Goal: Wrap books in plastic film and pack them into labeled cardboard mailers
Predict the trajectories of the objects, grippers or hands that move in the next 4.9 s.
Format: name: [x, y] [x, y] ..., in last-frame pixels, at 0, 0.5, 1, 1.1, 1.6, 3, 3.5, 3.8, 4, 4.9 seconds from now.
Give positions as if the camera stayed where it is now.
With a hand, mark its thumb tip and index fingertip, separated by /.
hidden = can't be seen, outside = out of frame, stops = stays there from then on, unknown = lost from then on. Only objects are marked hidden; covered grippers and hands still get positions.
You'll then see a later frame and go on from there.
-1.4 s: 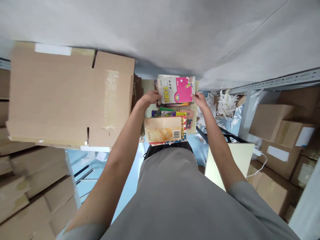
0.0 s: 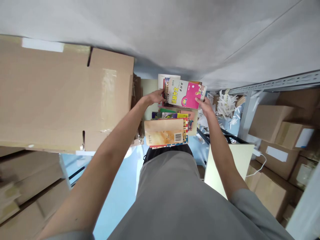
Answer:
stack of books with pink and white top cover: [184, 93] [188, 93] [192, 93] [194, 91] [202, 94] [182, 90] [183, 90] [183, 89] [180, 89] [178, 88]
white book with red fruit illustration: [167, 81] [167, 87] [168, 87] [164, 81] [175, 99] [167, 133] stops
left hand: [166, 102]/[173, 94] [168, 92]/[164, 89] [165, 88]/[162, 86] [163, 80]/[159, 78] [161, 91]/[171, 85] [169, 101]/[168, 97] [168, 99]/[170, 93] [171, 98]/[170, 92] [170, 97]/[168, 93] [170, 97]/[166, 92]

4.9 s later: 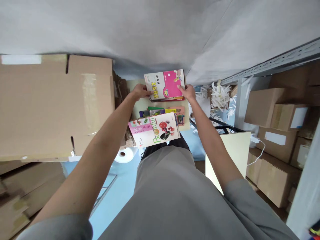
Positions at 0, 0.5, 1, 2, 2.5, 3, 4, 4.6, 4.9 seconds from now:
stack of books with pink and white top cover: [165, 85] [162, 85] [163, 85] [164, 84] [164, 85] [166, 78] stops
dark book with dragon cover: hidden [182, 82] [179, 86] [183, 86] [198, 84] [285, 160] [260, 195] [255, 204] [254, 204]
right hand: [175, 84]/[182, 89] [180, 86]/[181, 90] [180, 88]/[180, 88] [179, 85]/[182, 91] [208, 86]/[213, 88] [258, 195]/[253, 185] [249, 210]/[248, 199] [265, 219]/[255, 200] [253, 202]/[244, 187]

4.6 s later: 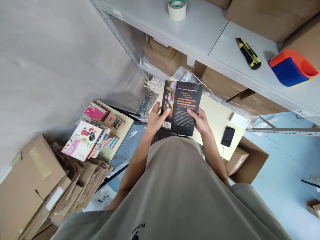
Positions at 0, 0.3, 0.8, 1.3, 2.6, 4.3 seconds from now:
dark book with dragon cover: [181, 107] [181, 108] [191, 106] [192, 96] [179, 109] [173, 107]
left hand: [172, 110]/[167, 104] [171, 110]/[171, 110] [181, 106]/[180, 107] [192, 117]/[188, 108] [161, 113]/[156, 98] [170, 111]/[169, 104]
right hand: [187, 107]/[185, 106] [202, 109]/[197, 108] [223, 121]/[225, 121] [186, 107]/[191, 97] [189, 113]/[189, 99] [177, 110]/[180, 111]

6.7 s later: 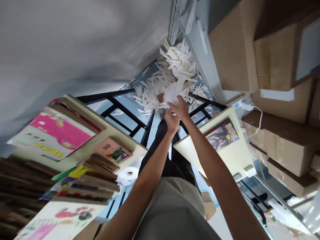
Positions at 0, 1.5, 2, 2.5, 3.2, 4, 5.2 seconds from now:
translucent plastic film sheet: [173, 95] hidden hidden outside [251, 181] [221, 158] [234, 163]
right hand: [168, 101]/[173, 99] [238, 177]/[228, 144] unknown

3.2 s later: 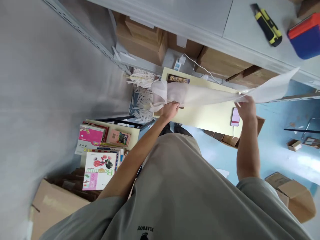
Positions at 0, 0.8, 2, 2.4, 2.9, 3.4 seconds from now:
translucent plastic film sheet: [215, 95] [196, 103] [187, 93] [186, 86] [186, 88] [188, 83]
left hand: [177, 106]/[179, 106] [177, 107]/[177, 104] [153, 104]/[154, 104] [164, 106]/[164, 96] [154, 94]/[154, 93] [144, 89]/[146, 85]
right hand: [244, 97]/[242, 97] [191, 111]/[186, 111] [223, 93]/[221, 96] [209, 90]/[209, 94] [212, 93]/[210, 95] [232, 100]/[229, 100]

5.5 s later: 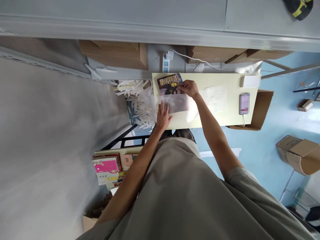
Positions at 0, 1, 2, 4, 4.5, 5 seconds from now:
dark book with dragon cover: [173, 93] [218, 107] [204, 106] [202, 109] [183, 108] [183, 108]
translucent plastic film sheet: [182, 105] [193, 107] [193, 109] [186, 110] [172, 107] [169, 107]
left hand: [172, 116]/[168, 104] [194, 112]/[184, 100] [198, 108]/[193, 110] [201, 121]/[198, 115] [185, 118]/[185, 124] [167, 122]/[167, 127]
right hand: [178, 86]/[180, 87] [226, 99]/[224, 101] [226, 107]/[227, 110] [201, 99]/[202, 84] unknown

